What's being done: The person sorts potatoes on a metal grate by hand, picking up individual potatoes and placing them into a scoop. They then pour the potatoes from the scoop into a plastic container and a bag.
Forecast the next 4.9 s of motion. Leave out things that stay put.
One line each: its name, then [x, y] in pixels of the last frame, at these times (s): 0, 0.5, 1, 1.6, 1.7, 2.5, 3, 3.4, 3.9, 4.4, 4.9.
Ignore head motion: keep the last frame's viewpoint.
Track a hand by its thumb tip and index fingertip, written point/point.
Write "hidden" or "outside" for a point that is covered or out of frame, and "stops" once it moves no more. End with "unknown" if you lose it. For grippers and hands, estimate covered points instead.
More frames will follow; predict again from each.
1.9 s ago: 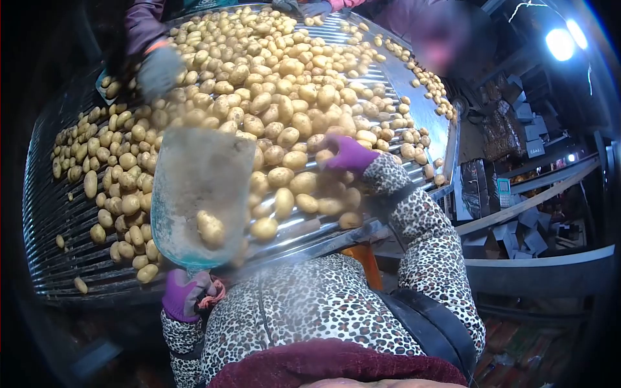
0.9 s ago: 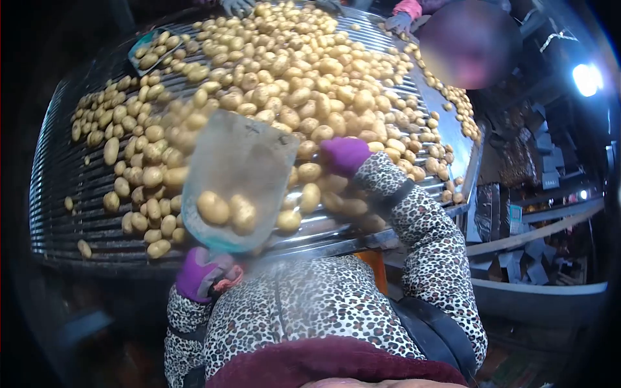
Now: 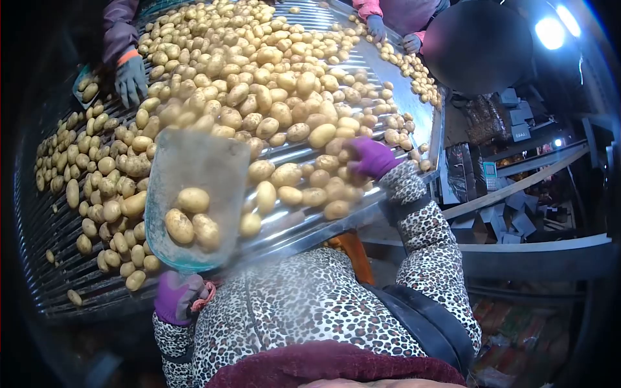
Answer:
yellow potato: [347, 153] [332, 150] [317, 134] hidden hidden hidden hidden hidden hidden hidden hidden
round brown potato: hidden hidden hidden hidden hidden [273, 154] [197, 175] [196, 176] [196, 177] [200, 179] [199, 174]
dark-scarred potato: hidden hidden hidden hidden hidden [311, 139] [212, 211] [211, 210] [209, 210] [213, 209] [204, 204]
plump yellow potato: [285, 176] [285, 176] [285, 176] [285, 176] [285, 176] [285, 176] [285, 176] [283, 177] [315, 178] [314, 214] [375, 259]
left hand: [204, 292]/[203, 292] [204, 295]/[201, 291] [198, 283]/[195, 286] [202, 294]/[199, 291] [200, 291]/[198, 289] [202, 287]/[195, 287] [198, 289]/[198, 286] [195, 288]/[197, 291] [193, 280]/[196, 294] [192, 279]/[192, 291] [177, 273]/[175, 278]
right hand: [348, 163]/[346, 144] [339, 157]/[325, 138] [342, 132]/[330, 127] [332, 171]/[327, 156] [330, 169]/[326, 156] [310, 146]/[285, 131] [295, 146]/[293, 113] [286, 180]/[284, 170] [323, 173]/[307, 157] [352, 202]/[313, 192] [377, 257]/[371, 241]

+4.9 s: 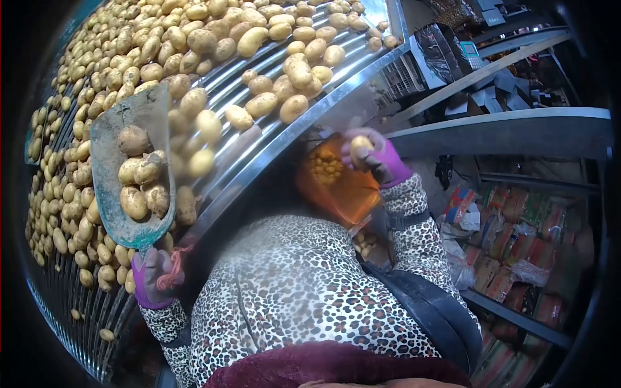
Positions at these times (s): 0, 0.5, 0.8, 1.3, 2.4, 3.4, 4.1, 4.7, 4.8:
teal plastic scoop: [133, 167] [131, 168] [129, 171] [129, 174] [126, 174] [127, 176] [86, 269] [88, 293] [89, 284]
blemished yellow potato: [156, 200] [155, 200] [153, 200] [155, 200] [152, 200] [153, 202] [114, 271] [108, 288] [109, 281]
oval yellow potato: [134, 203] [130, 203] [129, 204] [128, 205] [126, 207] [127, 210] [105, 291] [107, 310] [106, 302]
rounded yellow potato: [132, 172] [130, 172] [127, 174] [125, 176] [123, 178] [124, 179] [88, 271] [91, 296] [90, 286]
round brown potato: [133, 141] [130, 142] [128, 143] [125, 147] [122, 148] [123, 150] [73, 253] [76, 284] [75, 272]
dark-scarred potato: [150, 168] [152, 170] [149, 170] [150, 172] [147, 171] [148, 172] [95, 253] [91, 277] [92, 268]
pale yellow potato: hidden hidden hidden [255, 14] [244, 51] [203, 78] hidden hidden hidden
left hand: [152, 252]/[154, 259] [150, 251]/[164, 268] [151, 252]/[161, 264] [164, 257]/[171, 266] [168, 258]/[172, 266] [172, 258]/[172, 265] [145, 304]/[160, 313] [148, 310]/[153, 316] [152, 307]/[155, 314]
right hand: [362, 147]/[349, 132] [327, 105]/[328, 74] [297, 92]/[280, 63] [250, 18]/[246, 4] [249, 36]/[234, 33] [271, 91]/[251, 60] [213, 97]/[180, 68] [164, 153]/[148, 150] [147, 147]/[135, 141]

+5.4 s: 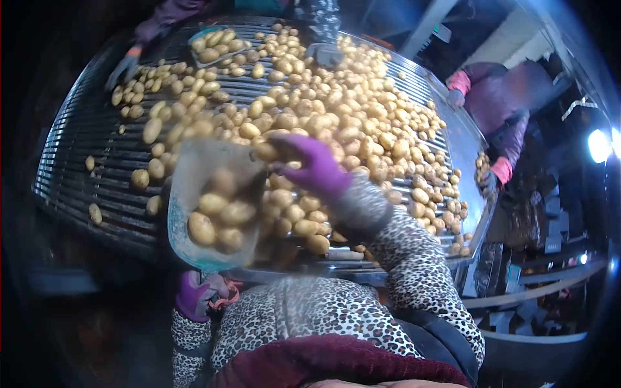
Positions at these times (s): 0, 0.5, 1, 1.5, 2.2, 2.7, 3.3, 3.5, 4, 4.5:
teal plastic scoop: [215, 204] [193, 205] [151, 202] [150, 194] [156, 194] [207, 194] [233, 197] [234, 198] [255, 204] [252, 201]
blemished yellow potato: [229, 239] [212, 235] [171, 222] [169, 216] [176, 218] [221, 226] [239, 231] [239, 232] [254, 240] [255, 237]
oval yellow potato: [201, 229] [186, 234] [152, 229] [152, 223] [156, 224] [196, 223] [218, 225] [219, 226] [235, 229] [234, 227]
rounded yellow potato: [213, 205] [193, 208] [150, 206] [149, 199] [155, 199] [204, 199] [230, 202] [230, 203] [251, 208] [248, 204]
round brown potato: [223, 181] [200, 184] [149, 184] [149, 177] [157, 177] [212, 176] [242, 180] [244, 181] [268, 189] [262, 184]
dark-scarred potato: [237, 213] [213, 211] [166, 199] [164, 193] [172, 194] [226, 203] [248, 207] [248, 209] [267, 218] [266, 214]
greenish oblong potato: [267, 151] [177, 197] [134, 202] [134, 194] [138, 194] [187, 185] [217, 186] [219, 188] [243, 189] [236, 186]
large round potato: hidden hidden hidden hidden hidden [385, 211] [380, 257] [381, 273] [394, 317] hidden
left hand: [221, 287]/[221, 294] [213, 281]/[212, 295] [172, 261]/[184, 273] [168, 254]/[177, 265] [176, 257]/[182, 265] [217, 275]/[216, 284] [222, 267]/[221, 282] [219, 265]/[219, 278] [224, 268]/[222, 276] [235, 272]/[230, 282]
right hand: [274, 175]/[269, 141] [309, 203]/[301, 177] [359, 207]/[357, 187] [368, 239]/[364, 219] [371, 201]/[366, 193] [374, 225]/[391, 187] [403, 257]/[377, 245] [404, 273]/[377, 262] [403, 313]/[404, 303] [412, 268]/[420, 254]

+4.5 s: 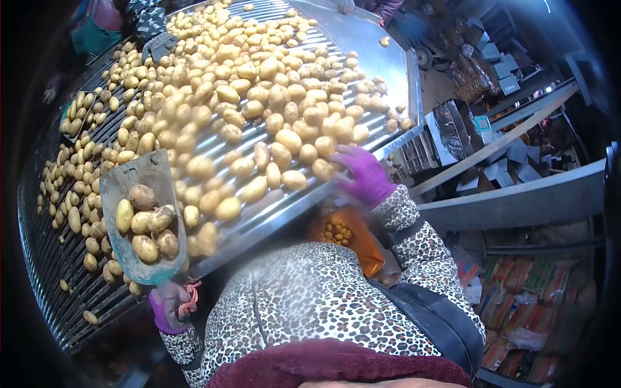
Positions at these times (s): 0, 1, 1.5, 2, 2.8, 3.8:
teal plastic scoop: [144, 216] [143, 219] [149, 216] [178, 211] stops
blemished yellow potato: [167, 243] [167, 243] [173, 246] [197, 243] stops
oval yellow potato: [146, 248] [145, 248] [150, 247] [171, 239] stops
rounded yellow potato: [143, 222] [141, 223] [148, 222] [175, 213] [172, 212] [177, 212]
round brown potato: [142, 197] [141, 199] [149, 197] [181, 190] [178, 189] [185, 188]
dark-scarred potato: [162, 218] [162, 219] [168, 221] [199, 219] stops
greenish oblong potato: [124, 215] [123, 217] [130, 213] [156, 199] [153, 199] [160, 196]
smooth oval potato: hidden [281, 137] [287, 164] [337, 133] hidden hidden
yellow potato: hidden hidden hidden hidden [311, 107] [360, 180]
left hand: [170, 285]/[177, 295] [179, 289]/[184, 299] [174, 288]/[183, 302] [199, 294]/[198, 298] [206, 294]/[200, 296] [188, 284]/[194, 294]
right hand: [337, 174]/[335, 155] [285, 141]/[272, 121] [310, 137]/[278, 141] [319, 135]/[325, 126] [314, 112]/[311, 104] [364, 186]/[348, 166]

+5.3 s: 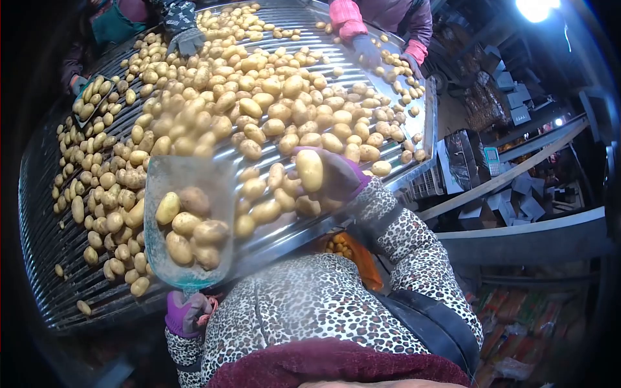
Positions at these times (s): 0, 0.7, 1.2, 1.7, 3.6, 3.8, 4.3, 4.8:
long yellow potato: [310, 170] [322, 181] [325, 180] [354, 176] hidden hidden hidden hidden
yellow potato: hidden hidden hidden hidden hidden [378, 143] [350, 153] [316, 148]
right hand: [315, 152]/[296, 150] [340, 169]/[313, 173] [324, 168]/[316, 164] [357, 162]/[348, 156] [369, 121]/[364, 111] [373, 151]/[375, 139] [348, 164]/[345, 149] [324, 152]/[306, 135]

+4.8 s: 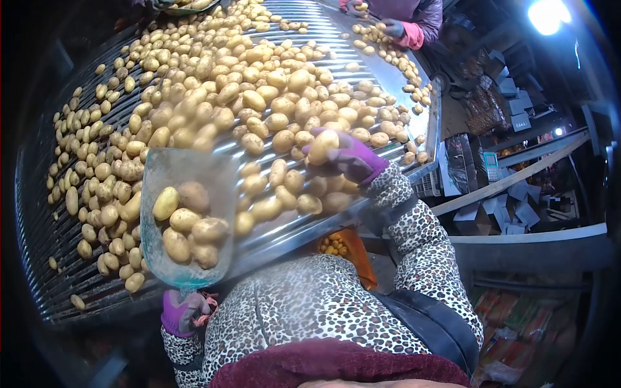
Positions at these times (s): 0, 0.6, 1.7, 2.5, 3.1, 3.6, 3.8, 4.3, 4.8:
teal plastic scoop: [188, 218] [176, 218] [168, 216] [168, 218] [199, 149] [265, 107] [283, 99] [275, 81] [258, 88]
blemished yellow potato: [204, 254] [195, 251] [191, 247] [189, 246] [223, 182] [283, 133] [298, 124] [293, 105] [280, 106]
oval yellow potato: [177, 245] [167, 246] [163, 247] [163, 246] [189, 182] [255, 134] [271, 123] [266, 106] [254, 114]
rounded yellow potato: [184, 220] [171, 220] [166, 220] [166, 220] [196, 152] [261, 113] [278, 104] [272, 85] [256, 91]
round brown potato: [193, 197] [177, 195] [168, 195] [169, 193] [202, 126] [266, 96] [285, 87] [277, 68] [258, 71]
dark-scarred potato: [210, 230] [197, 224] [190, 221] [189, 218] [226, 153] [286, 113] [302, 106] [296, 85] [280, 85]
greenish oblong potato: [165, 204] [151, 207] [146, 210] [145, 209] [174, 139] [242, 102] [262, 93] [254, 75] [237, 86]
oval yellow potato: hidden hidden hidden hidden hidden hidden [84, 249] [80, 247] [74, 234]
left hand: [198, 300]/[201, 309] [191, 298]/[191, 300] [200, 292]/[206, 303] [191, 295]/[202, 303] [236, 253]/[229, 228] [134, 264]/[124, 240] [89, 256]/[73, 241] [84, 246]/[77, 231] [59, 229]/[71, 213]
right hand: [332, 152]/[313, 132] [253, 224]/[231, 210] [262, 142]/[239, 123] [305, 122]/[302, 108] [219, 227]/[208, 213] [275, 149]/[268, 162] [291, 138]/[286, 146] [293, 123]/[284, 146] [278, 129]/[276, 149]

